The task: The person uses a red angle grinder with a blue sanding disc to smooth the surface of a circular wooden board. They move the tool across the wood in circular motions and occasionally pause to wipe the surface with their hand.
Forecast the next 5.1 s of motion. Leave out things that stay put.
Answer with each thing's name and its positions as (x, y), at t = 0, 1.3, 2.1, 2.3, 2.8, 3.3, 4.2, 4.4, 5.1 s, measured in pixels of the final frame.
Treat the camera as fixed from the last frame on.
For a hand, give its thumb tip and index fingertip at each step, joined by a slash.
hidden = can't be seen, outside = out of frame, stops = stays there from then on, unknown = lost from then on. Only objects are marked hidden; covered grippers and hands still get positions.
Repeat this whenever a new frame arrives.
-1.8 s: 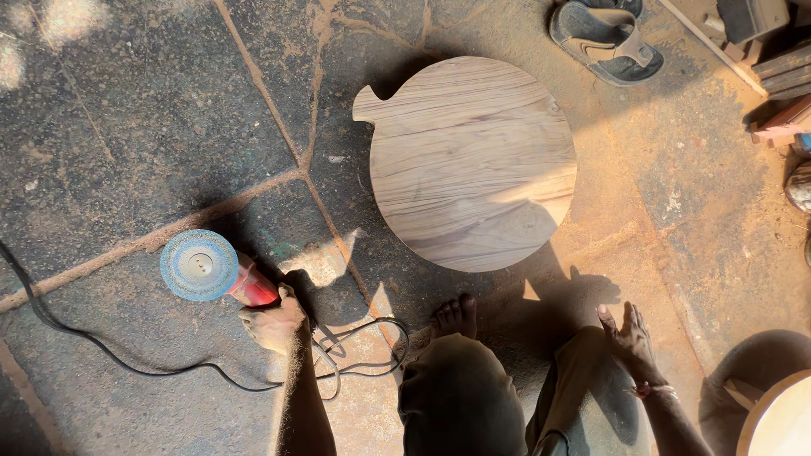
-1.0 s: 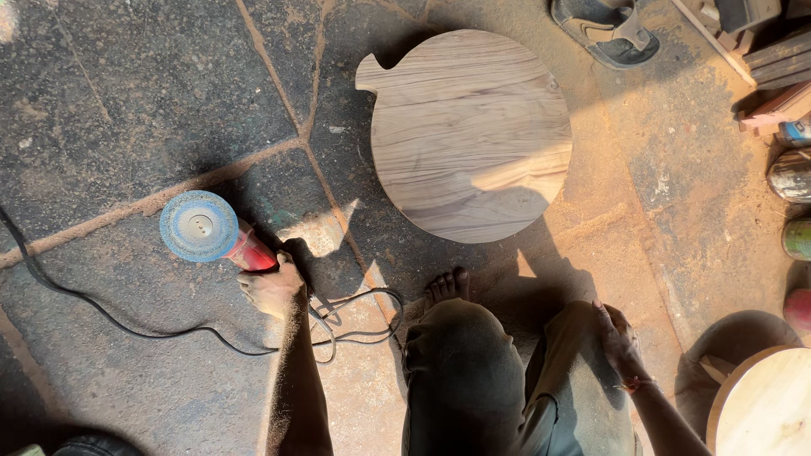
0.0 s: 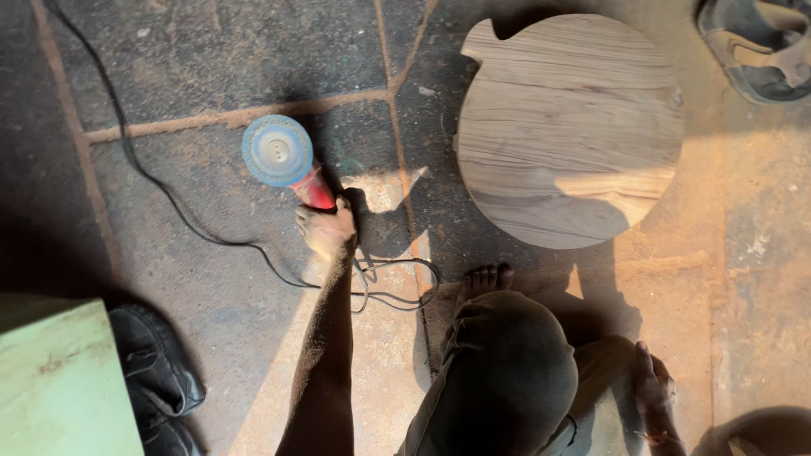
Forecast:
red angle grinder with blue sanding disc: (312, 189) (293, 195) (307, 200) (308, 200) (309, 194) (318, 192) (328, 197) (327, 194) (315, 194)
right hand: (641, 343)/(638, 351) (432, 229)/(458, 173) (558, 223)/(611, 203) (557, 225)/(604, 199) (486, 269)/(511, 222) (531, 226)/(564, 184) (532, 74)/(570, 33) (632, 136)/(687, 123) (588, 281)/(648, 287)

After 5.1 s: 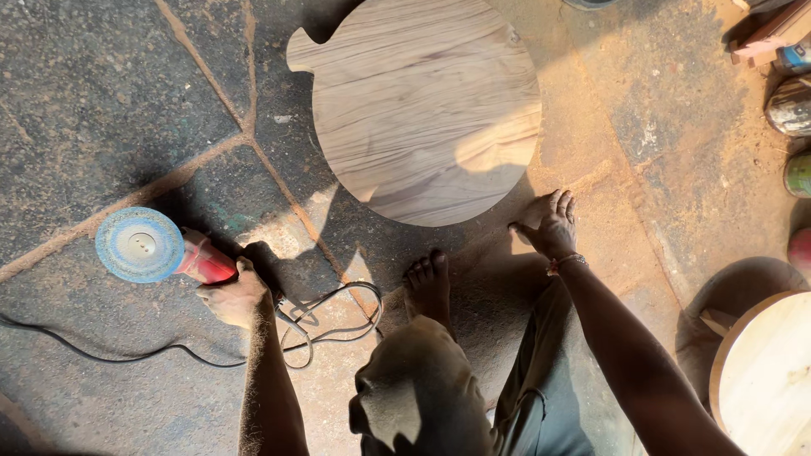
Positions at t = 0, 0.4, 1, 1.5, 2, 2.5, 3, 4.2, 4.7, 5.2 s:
red angle grinder with blue sanding disc: (203, 261) (220, 252) (234, 238) (240, 233) (232, 232) (412, 206) (604, 203) (576, 192) (443, 198) (529, 198)
left hand: (247, 260)/(208, 290) (379, 249)/(359, 240) (457, 267)/(454, 252) (455, 261)/(452, 246) (449, 263)/(448, 248) (429, 256)/(413, 223) (539, 292)/(519, 269) (467, 277)/(453, 243) (468, 208)/(471, 207) (543, 211)/(547, 218)
right hand: (507, 226)/(555, 212) (507, 219)/(557, 181) (509, 219)/(556, 180) (490, 201)/(489, 143) (497, 218)/(493, 171) (488, 238)/(466, 215) (590, 220)/(567, 196) (548, 215)/(553, 202) (443, 220)/(461, 191) (513, 216)/(537, 203)

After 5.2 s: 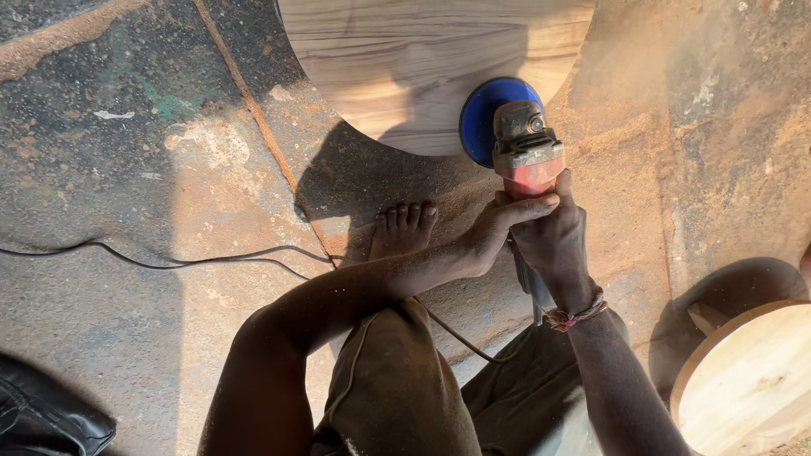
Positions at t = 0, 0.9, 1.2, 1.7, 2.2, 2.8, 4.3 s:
red angle grinder with blue sanding disc: (531, 177) (524, 164) (555, 161) (593, 151) (483, 138) (592, 127) (608, 115)
left hand: (543, 202)/(546, 205) (537, 186)/(535, 180) (572, 185)/(564, 185) (602, 188)/(594, 193) (504, 166)/(506, 157) (606, 156)/(600, 164) (627, 146)/(616, 154)
right hand: (503, 199)/(539, 188) (494, 179)/(526, 160) (522, 178)/(563, 162) (563, 171)/(593, 162) (465, 160)/(493, 136) (560, 149)/(596, 133) (570, 136)/(607, 120)

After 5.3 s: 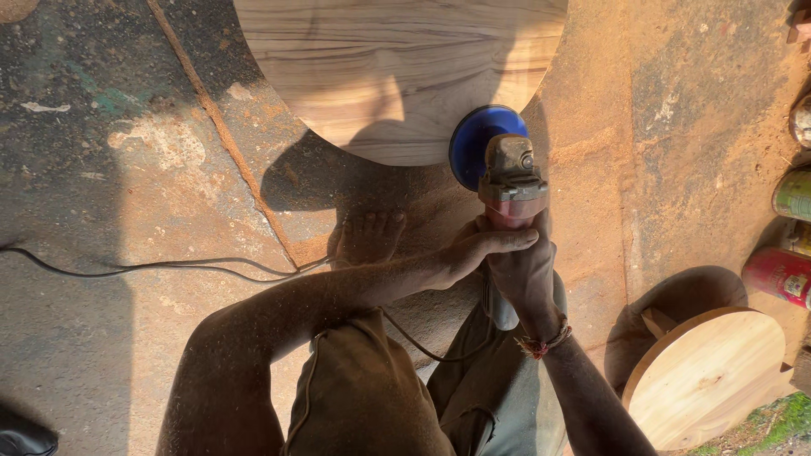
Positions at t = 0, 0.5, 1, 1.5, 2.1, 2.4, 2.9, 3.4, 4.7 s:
red angle grinder with blue sanding disc: (513, 209) (509, 178) (562, 154) (425, 156) (415, 133) (429, 88) (546, 86) (282, 56) (296, 53)
left hand: (524, 234)/(521, 226) (521, 208)/(521, 197) (579, 186)/(567, 187) (457, 189)/(461, 174) (438, 164)/(444, 154) (443, 120)/(449, 104) (567, 115)/(565, 119) (325, 81)/(354, 75) (332, 75)/(361, 70)
right hand: (480, 222)/(509, 206) (482, 195)/(514, 175) (531, 174)/(567, 159) (428, 183)/(457, 152) (410, 159)/(437, 141) (415, 111)/(454, 80) (516, 114)/(551, 92) (317, 114)/(329, 59) (329, 88)/(346, 40)

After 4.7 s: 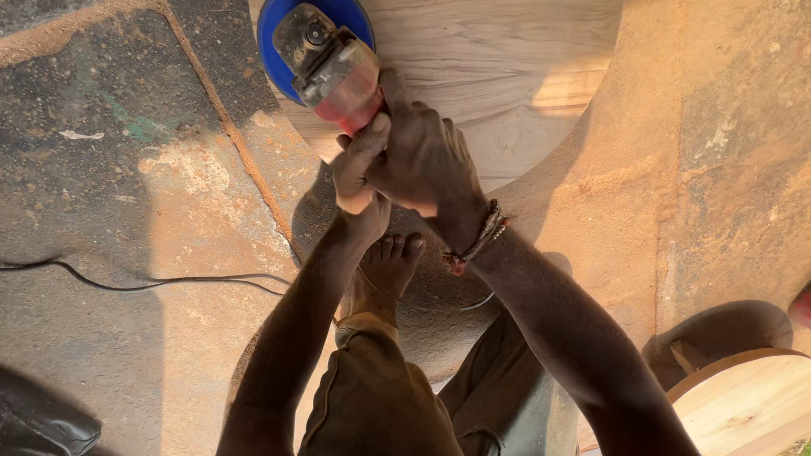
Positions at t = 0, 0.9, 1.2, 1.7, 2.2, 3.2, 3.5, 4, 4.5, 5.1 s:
red angle grinder with blue sanding disc: (351, 100) (633, 118) (420, 138) (509, 110) (538, 134) (647, 107) (613, 177) (345, 76) outside (645, 122)
left hand: (384, 125)/(411, 115) (645, 156)/(651, 147) (420, 162)/(460, 159) (523, 142)/(537, 127) (541, 169)/(553, 170) (663, 144)/(676, 146) (621, 213)/(621, 214) (378, 109)/(407, 94) (581, 33)/(583, 32) (665, 160)/(672, 149)
right hand: (378, 135)/(401, 92) (593, 150)/(641, 119) (415, 176)/(449, 136) (473, 137)/(522, 112) (492, 153)/(539, 133) (614, 139)/(653, 115) (569, 197)/(601, 185) (355, 123)/(379, 76) (531, 41)/(580, 9) (601, 149)/(646, 125)

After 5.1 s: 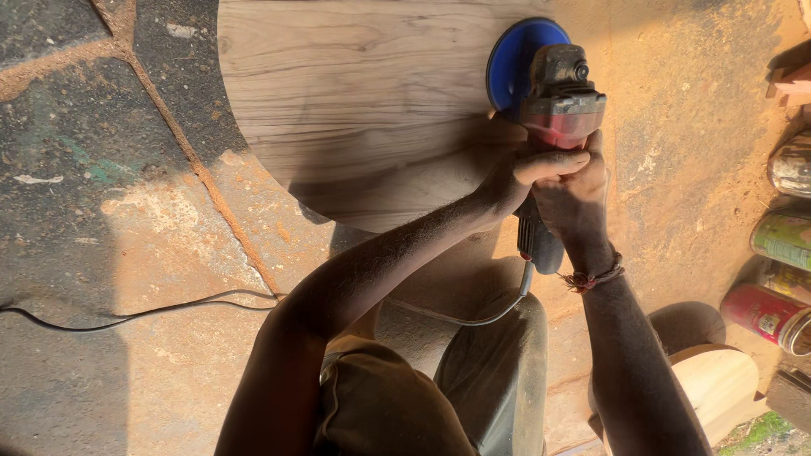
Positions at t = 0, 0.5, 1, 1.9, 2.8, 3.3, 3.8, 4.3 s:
red angle grinder with blue sanding disc: (559, 129) (527, 204) (355, 211) (549, 178) (539, 152) (342, 130) outside outside
left hand: (578, 158)/(585, 150) (538, 234)/(538, 235) (386, 241)/(397, 219) (558, 209)/(559, 216) (554, 180)/(560, 181) (368, 151)/(385, 137) outside outside
right hand: (528, 153)/(560, 131) (495, 223)/(522, 211) (360, 242)/(390, 216) (516, 199)/(543, 185) (516, 174)/(546, 149) (345, 163)/(371, 128) outside outside

